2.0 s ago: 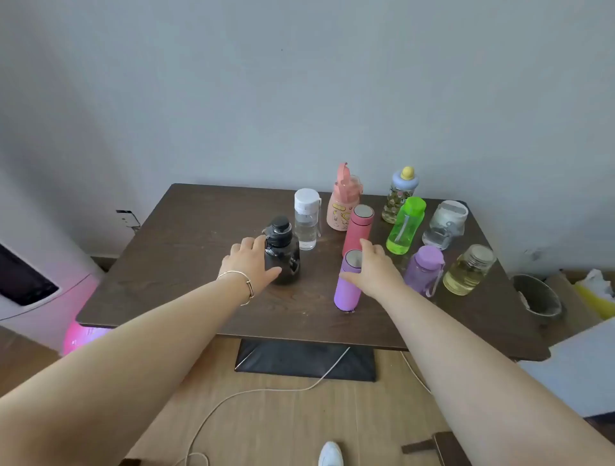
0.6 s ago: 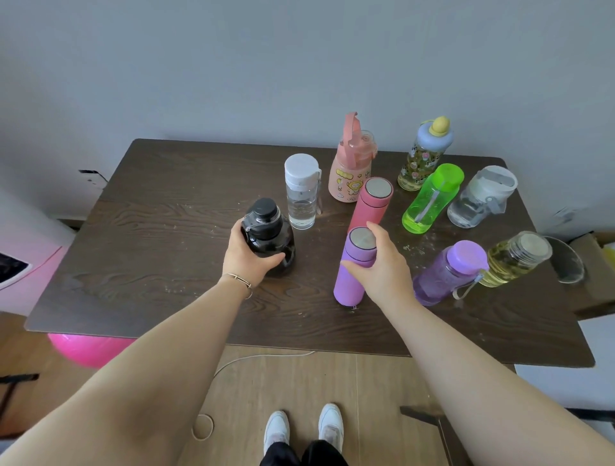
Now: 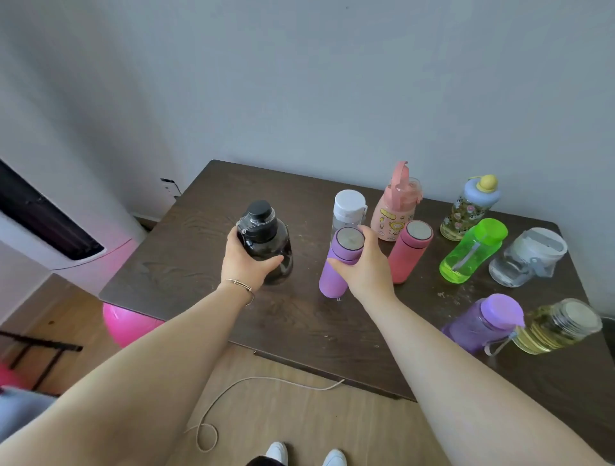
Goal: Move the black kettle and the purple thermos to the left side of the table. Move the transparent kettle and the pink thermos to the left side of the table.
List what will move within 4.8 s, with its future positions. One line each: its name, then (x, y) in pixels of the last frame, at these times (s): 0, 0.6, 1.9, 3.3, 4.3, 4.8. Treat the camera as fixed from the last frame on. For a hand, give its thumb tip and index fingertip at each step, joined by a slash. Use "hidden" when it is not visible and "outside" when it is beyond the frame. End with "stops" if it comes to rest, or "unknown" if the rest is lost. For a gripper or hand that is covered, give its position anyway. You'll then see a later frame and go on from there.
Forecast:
black water jug: (265, 242) (190, 206) (213, 138) (227, 149) stops
purple thermos: (340, 262) (264, 222) (257, 147) (263, 156) stops
left hand: (281, 257)/(245, 224) (202, 216)/(175, 190) (219, 147)/(205, 125) (213, 167)/(204, 136) (213, 201)/(210, 167) (275, 255)/(273, 220)
right hand: (330, 260)/(356, 228) (253, 220)/(275, 196) (248, 141)/(265, 128) (254, 171)/(261, 155) (252, 217)/(270, 193) (322, 283)/(342, 261)

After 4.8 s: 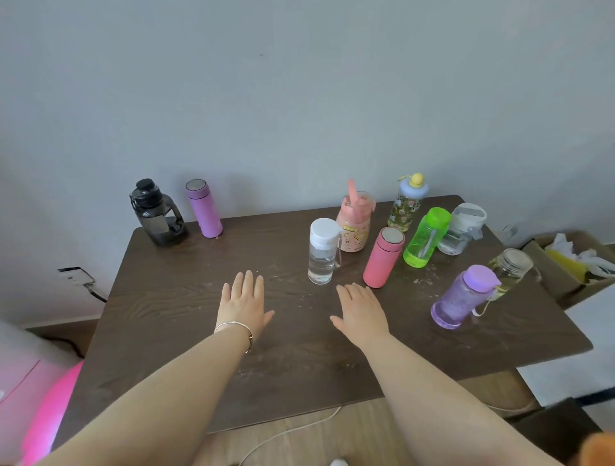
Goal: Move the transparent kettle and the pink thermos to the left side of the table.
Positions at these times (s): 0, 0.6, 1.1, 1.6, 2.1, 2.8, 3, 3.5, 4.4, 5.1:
clear bottle with white cap and strap: (324, 251) (324, 251) (324, 247) (313, 246) (249, 252) (133, 246) (134, 241) (143, 237) (154, 247) (154, 247)
pink thermos: (383, 258) (383, 258) (383, 258) (380, 258) (321, 253) (212, 242) (207, 236) stops
left hand: (272, 307)/(256, 273) (317, 288)/(297, 256) (333, 264)/(312, 244) (327, 258)/(305, 246) (266, 261)/(239, 250) (147, 255)/(124, 243) (146, 250)/(123, 236) (153, 245)/(134, 234) (156, 261)/(138, 266) (254, 300)/(237, 266)
right hand: (331, 315)/(339, 287) (389, 284)/(405, 262) (376, 264)/(393, 250) (372, 263)/(388, 249) (313, 261)/(326, 243) (195, 247)/(212, 230) (189, 241)/(208, 225) (188, 238)/(207, 223) (205, 256)/(221, 234) (311, 290)/(325, 262)

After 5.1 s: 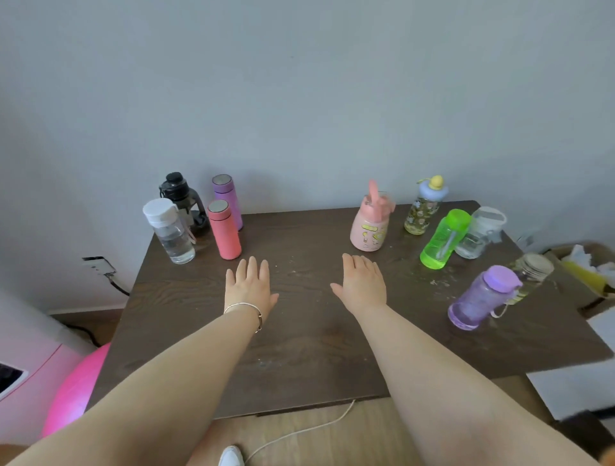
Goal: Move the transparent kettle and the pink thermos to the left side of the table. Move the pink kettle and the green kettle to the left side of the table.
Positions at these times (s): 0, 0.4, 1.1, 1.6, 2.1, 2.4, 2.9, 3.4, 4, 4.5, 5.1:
pink cartoon kettle with handle: (372, 221) (372, 221) (372, 221) (374, 220) (372, 220) (372, 220) (360, 218) (323, 233) (218, 262) (155, 261) (162, 266)
green bottle: (445, 239) (445, 239) (445, 239) (446, 240) (446, 242) (447, 242) (436, 242) (408, 246) (331, 256) (256, 253) (224, 257)
left hand: (277, 291)/(261, 257) (336, 290)/(318, 256) (369, 246)/(350, 216) (377, 237)/(356, 209) (385, 233)/(364, 213) (384, 233)/(362, 214) (374, 232)/(350, 213) (342, 249)/(312, 229) (246, 280)/(201, 264) (173, 275)/(136, 262) (170, 279)/(144, 264)
right hand: (332, 284)/(347, 256) (402, 294)/(419, 267) (431, 256)/(459, 245) (430, 238)/(463, 242) (434, 236)/(457, 240) (434, 236)/(458, 240) (422, 239)/(443, 241) (397, 252)/(419, 246) (319, 268)/(340, 257) (240, 262)/(263, 253) (209, 266)/(230, 253)

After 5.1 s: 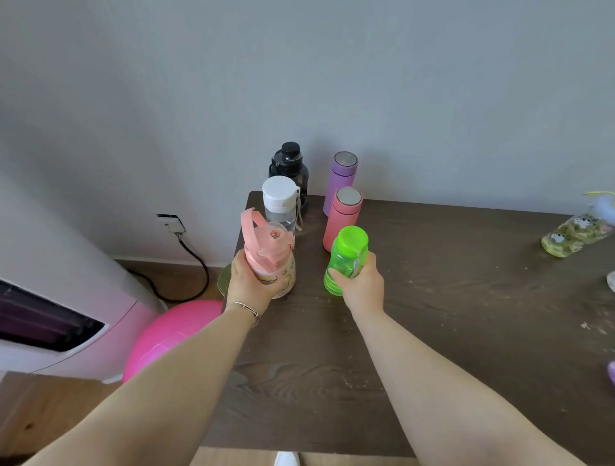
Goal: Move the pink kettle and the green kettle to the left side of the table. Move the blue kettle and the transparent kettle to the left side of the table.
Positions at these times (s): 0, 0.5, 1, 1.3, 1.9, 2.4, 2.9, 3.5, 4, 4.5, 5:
patterned bottle with blue and yellow lid: (579, 231) (579, 231) (579, 231) (579, 231) (579, 231) (579, 231) (579, 231) (579, 231) (583, 227) (579, 230) (556, 226)
clear bottle with white and grey flip lid: (611, 281) (611, 281) (611, 281) (611, 281) (611, 281) (611, 281) (611, 281) (611, 281) (606, 278) (604, 276) (592, 263)
left hand: (287, 278)/(255, 254) (288, 280)/(255, 251) (279, 294)/(244, 263) (285, 313)/(255, 282) (416, 347)/(400, 299) (554, 319)/(543, 269) (598, 269)/(587, 222) (614, 233)/(599, 191) outside/(604, 192) outside/(605, 199) (601, 231)/(581, 194)
right hand: (331, 270)/(354, 257) (329, 273)/(354, 258) (338, 288)/(358, 264) (365, 308)/(380, 280) (508, 344)/(526, 310) outside outside outside outside outside outside

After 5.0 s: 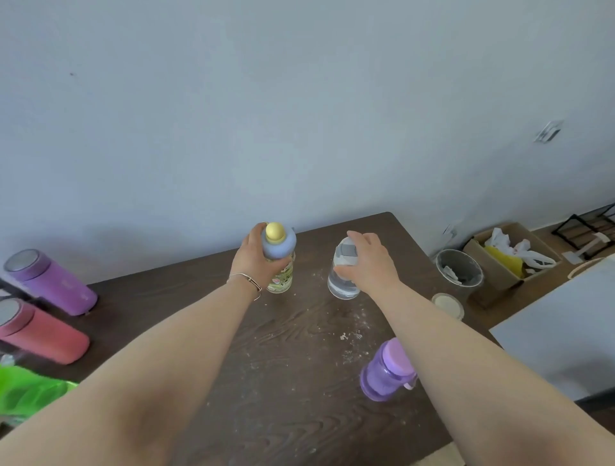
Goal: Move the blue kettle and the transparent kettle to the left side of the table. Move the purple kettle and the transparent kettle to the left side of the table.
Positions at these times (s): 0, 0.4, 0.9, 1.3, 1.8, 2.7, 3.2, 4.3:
patterned bottle with blue and yellow lid: (279, 257) (231, 295) (162, 396) outside outside outside outside outside
clear bottle with white and grey flip lid: (346, 269) (313, 290) (265, 347) (190, 422) (85, 458) outside outside outside
left hand: (291, 258)/(268, 227) (240, 301)/(218, 264) (173, 409)/(128, 366) outside outside outside outside outside
right hand: (337, 266)/(349, 234) (298, 297)/(312, 256) (247, 378)/(254, 318) outside/(158, 402) outside/(19, 445) outside outside outside/(152, 439)

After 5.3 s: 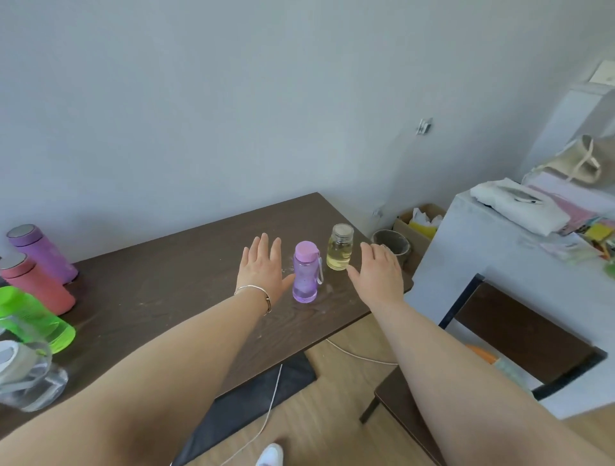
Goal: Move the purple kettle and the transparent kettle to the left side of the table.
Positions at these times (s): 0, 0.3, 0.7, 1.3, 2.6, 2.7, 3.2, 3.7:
translucent purple bottle with strap: (307, 272) (307, 272) (307, 276) (307, 275) (189, 324) (166, 334) (34, 408) outside
clear yellowish bottle with silver lid: (339, 247) (339, 247) (339, 245) (341, 248) (269, 288) (251, 297) (130, 359) (29, 415)
left hand: (293, 270)/(274, 236) (310, 261)/(291, 224) (308, 274)/(306, 243) (307, 272)/(303, 248) (196, 331)/(175, 304) (173, 342)/(149, 319) (20, 424)/outside outside
right hand: (348, 267)/(365, 247) (344, 248)/(361, 231) (333, 239)/(358, 221) (327, 243)/(350, 226) (254, 295)/(274, 256) (234, 306)/(254, 265) (90, 380)/(121, 323) outside/(4, 381)

